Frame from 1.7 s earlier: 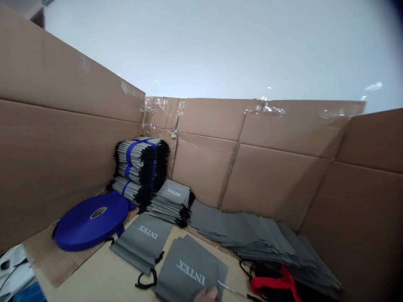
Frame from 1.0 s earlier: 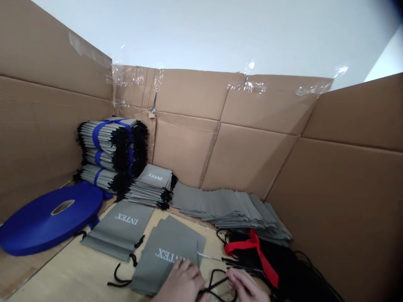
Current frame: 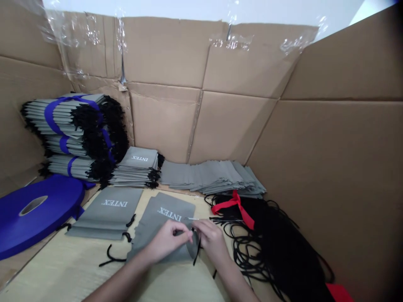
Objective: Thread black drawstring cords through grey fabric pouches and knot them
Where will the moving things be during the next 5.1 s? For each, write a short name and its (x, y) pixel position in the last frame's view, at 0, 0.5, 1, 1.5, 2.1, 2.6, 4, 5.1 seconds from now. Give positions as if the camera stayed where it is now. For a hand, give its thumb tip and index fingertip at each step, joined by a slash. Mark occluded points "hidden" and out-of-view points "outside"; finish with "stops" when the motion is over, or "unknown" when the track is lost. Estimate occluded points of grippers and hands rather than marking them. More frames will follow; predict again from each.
grey INTEX fabric pouch: (161, 235) (163, 240) (159, 237) (169, 245) (170, 257) (168, 275) (170, 262) (173, 263)
black drawstring cord: (193, 231) (188, 222) (193, 233) (191, 225) (191, 226) (191, 234) (190, 226) (194, 229)
left hand: (193, 230)/(193, 242) (190, 227)/(191, 236) (191, 237)/(189, 237) (192, 222)/(189, 235) (192, 225)/(192, 230) (189, 239)/(191, 225) (190, 230)/(184, 227) (188, 234)/(189, 233)
right hand: (200, 224)/(190, 226) (193, 229)/(188, 236) (192, 228)/(195, 240) (187, 234)/(188, 224) (195, 229)/(192, 232) (194, 236)/(189, 236) (189, 229)/(192, 229) (193, 225)/(193, 225)

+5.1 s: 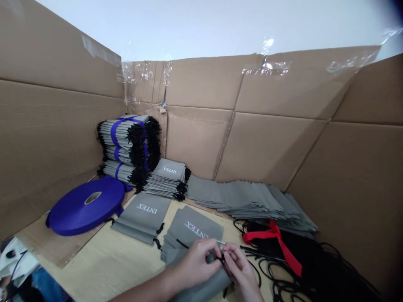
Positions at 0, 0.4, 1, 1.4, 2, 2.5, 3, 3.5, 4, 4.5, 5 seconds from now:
grey INTEX fabric pouch: (201, 289) (202, 284) (205, 284) (202, 291) (198, 296) (193, 298) (200, 290) (207, 285) (211, 282) (210, 284) (205, 286)
black drawstring cord: (222, 258) (217, 258) (221, 267) (221, 266) (221, 265) (226, 280) (221, 260) (222, 262) (222, 261) (223, 262) (225, 263)
left hand: (218, 261)/(220, 261) (217, 259)/(221, 261) (220, 268)/(225, 266) (220, 269)/(224, 267) (220, 267)/(221, 264) (224, 283)/(228, 278) (218, 264)/(220, 260) (220, 265)/(223, 260) (220, 266)/(222, 261) stops
right hand: (224, 252)/(223, 253) (221, 259)/(225, 264) (219, 260)/(220, 268) (225, 261)/(218, 264) (221, 258)/(221, 267) (228, 273)/(232, 278) (221, 252)/(222, 260) (223, 251)/(220, 257) (222, 250)/(219, 259) (221, 250)/(219, 262) (226, 252)/(224, 263)

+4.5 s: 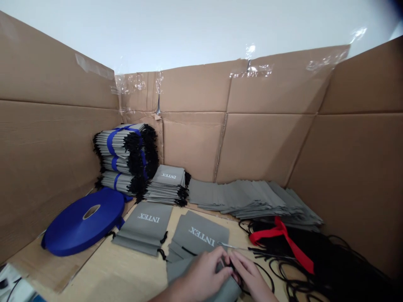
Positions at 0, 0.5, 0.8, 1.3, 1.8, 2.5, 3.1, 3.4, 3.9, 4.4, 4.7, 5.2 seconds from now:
grey INTEX fabric pouch: (220, 292) (215, 295) (212, 299) outside outside outside outside outside (191, 300) outside (201, 295) outside
black drawstring cord: (231, 266) (233, 267) (235, 267) (235, 266) (230, 256) (227, 261) (230, 263) (229, 265) (227, 264) (237, 285) (193, 227) (227, 260)
left hand: (230, 271)/(230, 267) (231, 273)/(230, 264) (231, 271)/(231, 274) (226, 270)/(237, 265) (230, 257)/(232, 265) (230, 261)/(229, 272) (231, 263)/(228, 275) (227, 263)/(224, 273) (226, 261)/(220, 271) (237, 276)/(227, 289) (203, 234)/(201, 246) (227, 262)/(225, 276)
right hand: (228, 254)/(227, 267) (233, 255)/(233, 267) (232, 254)/(235, 266) (236, 252)/(240, 266) (242, 246)/(241, 261) (229, 259)/(235, 276) (234, 253)/(243, 278) (232, 256)/(238, 275) (224, 265)/(222, 263) (231, 281)/(240, 294) (274, 251)/(285, 270) (235, 260)/(232, 274)

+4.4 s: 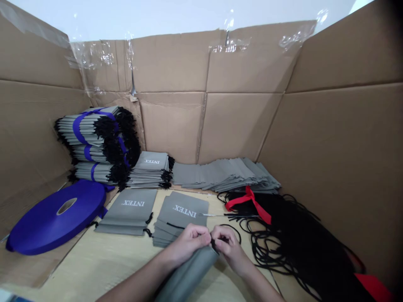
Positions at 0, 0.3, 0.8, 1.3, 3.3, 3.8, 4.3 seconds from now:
grey INTEX fabric pouch: (189, 273) (181, 256) (198, 272) (198, 270) hidden (188, 235) (190, 240)
black drawstring cord: (213, 242) (174, 203) (206, 225) (208, 235) hidden (180, 198) (170, 195)
left hand: (212, 236)/(205, 247) (183, 208)/(182, 218) (205, 227)/(204, 238) (210, 233)/(209, 245) (205, 231)/(208, 239) (183, 204)/(185, 201) (173, 196)/(173, 190)
right hand: (208, 240)/(216, 248) (243, 211)/(250, 224) (212, 224)/(210, 235) (206, 224)/(215, 239) unknown

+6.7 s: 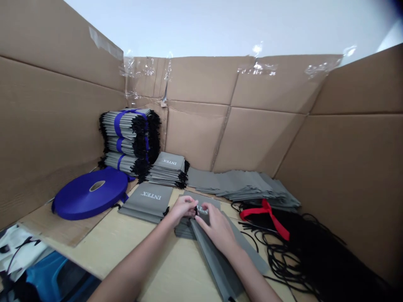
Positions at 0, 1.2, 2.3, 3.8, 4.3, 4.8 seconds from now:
grey INTEX fabric pouch: (227, 256) (225, 255) (228, 256) (226, 252) (222, 242) (181, 216)
black drawstring cord: (196, 211) (188, 221) (189, 213) (187, 216) (186, 216) (165, 186)
left hand: (201, 201)/(195, 204) (191, 212)/(183, 224) (187, 207)/(187, 208) (190, 211)/(186, 219) (188, 210)/(180, 217) (163, 178)/(159, 186)
right hand: (200, 216)/(202, 211) (191, 223)/(191, 225) (192, 217)/(189, 215) (189, 216)/(187, 221) (189, 216)/(186, 216) (166, 248)/(162, 225)

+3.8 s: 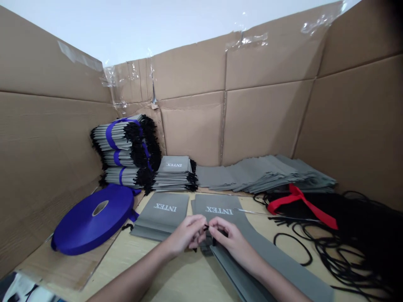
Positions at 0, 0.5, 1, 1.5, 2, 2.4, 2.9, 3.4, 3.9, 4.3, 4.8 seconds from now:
grey INTEX fabric pouch: (268, 268) (257, 254) (199, 228) (203, 230) (201, 227) (208, 235) (206, 236) (184, 239) (184, 231) (185, 230) (183, 224)
black drawstring cord: (206, 227) (204, 226) (172, 195) (168, 197) (196, 271) (195, 279) (196, 279) (217, 220) (220, 217) (220, 214) (216, 209)
left hand: (208, 220)/(205, 231) (205, 218)/(197, 229) (168, 186)/(166, 196) (163, 189)/(164, 199) (174, 201)/(174, 192) (190, 217)/(197, 205) (188, 219)/(199, 212) (207, 231)/(210, 221) (206, 216)/(194, 218) (214, 214)/(212, 214) (209, 205)/(202, 203)
right hand: (208, 227)/(207, 233) (208, 226)/(205, 226) (188, 272)/(179, 242) (181, 286)/(181, 280) (194, 275)/(185, 277) (194, 270)/(180, 278) (201, 270)/(191, 292) (220, 216)/(222, 218) (222, 218)/(219, 207) (232, 207)/(225, 200) (231, 203)/(222, 200)

